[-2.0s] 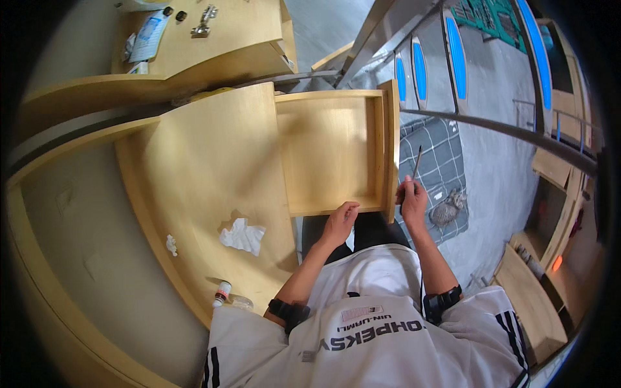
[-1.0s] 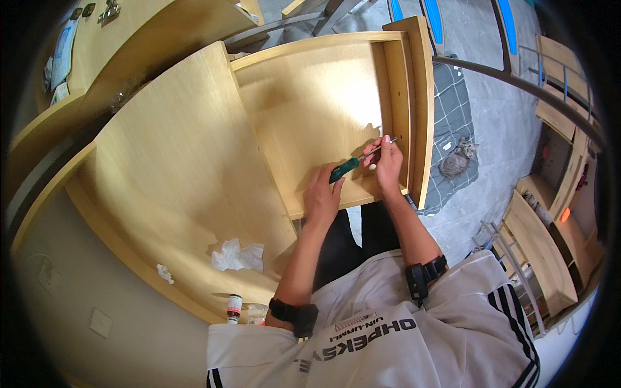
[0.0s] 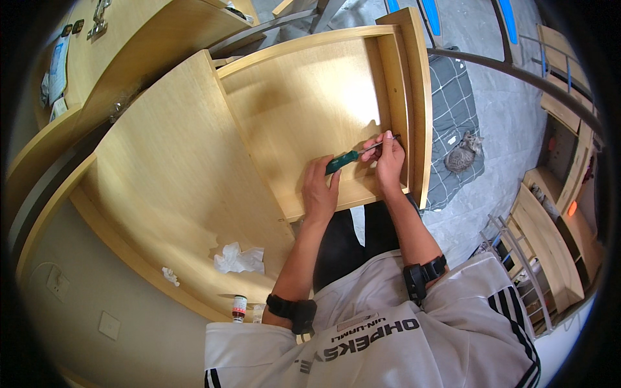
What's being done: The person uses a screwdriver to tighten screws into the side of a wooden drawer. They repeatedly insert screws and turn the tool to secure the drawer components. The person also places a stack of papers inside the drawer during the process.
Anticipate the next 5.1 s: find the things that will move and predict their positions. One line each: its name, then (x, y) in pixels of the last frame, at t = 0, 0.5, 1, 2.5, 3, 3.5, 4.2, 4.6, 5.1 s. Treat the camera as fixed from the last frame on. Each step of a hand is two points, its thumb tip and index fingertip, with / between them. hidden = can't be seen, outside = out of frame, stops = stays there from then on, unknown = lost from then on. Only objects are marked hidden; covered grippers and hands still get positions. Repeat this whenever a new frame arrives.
green-handled screwdriver: (356, 154) (355, 145) (354, 149) (344, 145) stops
left hand: (336, 171)/(330, 158) (328, 156)/(324, 142) (339, 153)/(326, 156) (296, 147)/(310, 159) (294, 150)/(304, 152) (292, 152)/(302, 161) (297, 151)/(300, 155) (296, 155)/(299, 160) (297, 155)/(301, 164)

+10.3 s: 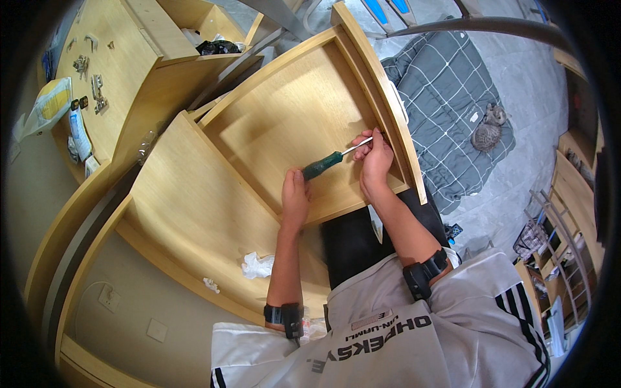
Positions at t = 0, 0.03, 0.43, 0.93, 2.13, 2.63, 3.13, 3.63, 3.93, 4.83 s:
green-handled screwdriver: (341, 155) (341, 156) (340, 157) (346, 151) (346, 162) (332, 149) (330, 156) (331, 164) (331, 167) (323, 166)
silver drawer handle: (400, 100) (400, 100) (400, 100) (400, 100) (396, 103) (395, 102) (396, 102) (395, 102) (394, 102) (388, 106)
left hand: (297, 171)/(310, 176) (298, 172)/(310, 179) (342, 160)/(339, 158) (363, 149)/(350, 153) (378, 138)/(380, 134) (373, 139)/(370, 137) (373, 139)/(373, 134) (374, 140)/(374, 136) (377, 139)/(375, 134) (370, 141)/(367, 137)
right hand: (376, 129)/(363, 134) (376, 129)/(363, 134) (374, 129)/(360, 135) (425, 140)/(416, 135) (401, 126)/(395, 126) (401, 126)/(395, 126) (401, 125)/(395, 126) (400, 125)/(394, 126) (400, 124)/(395, 125) (398, 132)/(397, 128)

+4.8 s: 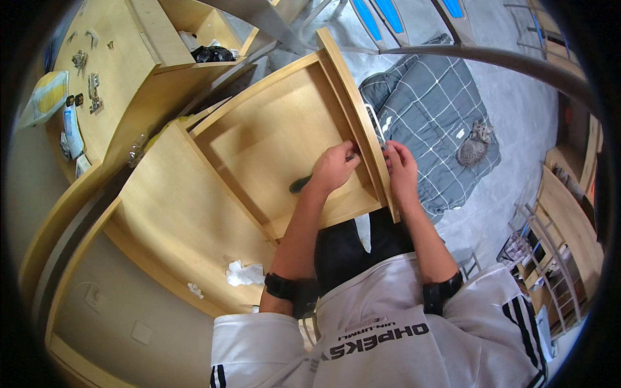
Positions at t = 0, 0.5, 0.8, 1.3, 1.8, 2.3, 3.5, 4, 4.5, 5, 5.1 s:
green-handled screwdriver: (310, 178) (316, 185) (319, 189) (324, 195) (356, 205) (426, 151) (424, 143) (420, 184) (325, 169) (323, 141) (324, 139)
left hand: (357, 157)/(354, 152) (362, 154)/(364, 154) (368, 150)/(368, 152) (368, 146)/(367, 146) (352, 120)/(362, 143) (370, 145)/(370, 147) (222, 216)/(219, 216) (226, 215)/(220, 215) (299, 187)/(298, 182) (303, 160)/(302, 157) (303, 159)/(301, 154)
right hand: (385, 149)/(384, 144) (383, 162)/(387, 153) (386, 159)/(390, 151) (391, 157)/(394, 154) (351, 204)/(356, 195) (410, 151)/(413, 159) (410, 144)/(412, 153) (388, 175)/(389, 175) (321, 157)/(313, 174) (332, 119)/(329, 129) (335, 119)/(332, 128)

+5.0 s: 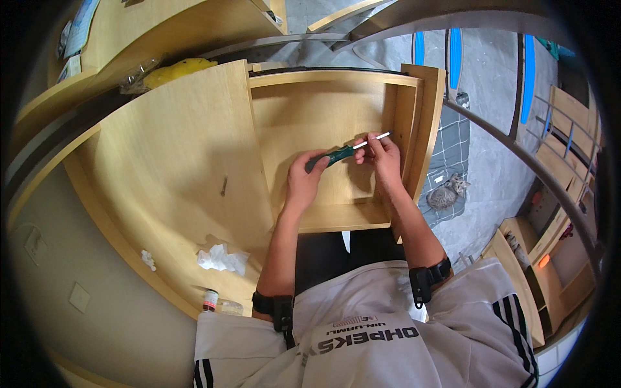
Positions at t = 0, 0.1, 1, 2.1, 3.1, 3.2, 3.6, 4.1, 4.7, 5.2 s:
green-handled screwdriver: (351, 149) (352, 148) (357, 140) (351, 133) (336, 136) stops
left hand: (325, 159)/(322, 155) (324, 158)/(322, 152) (321, 143)/(320, 133) (302, 128)/(312, 131) (295, 125)/(303, 135) (296, 126)/(305, 135) (296, 124)/(303, 128) (298, 125)/(306, 124) (300, 131)/(308, 130) (297, 124)/(305, 128)
right hand: (370, 134)/(361, 140) (372, 134)/(364, 141) (383, 133)/(373, 136) (381, 125)/(367, 130) (412, 129)/(403, 134) (412, 130)/(403, 133) (414, 133)/(407, 132) (412, 133)/(405, 137) stops

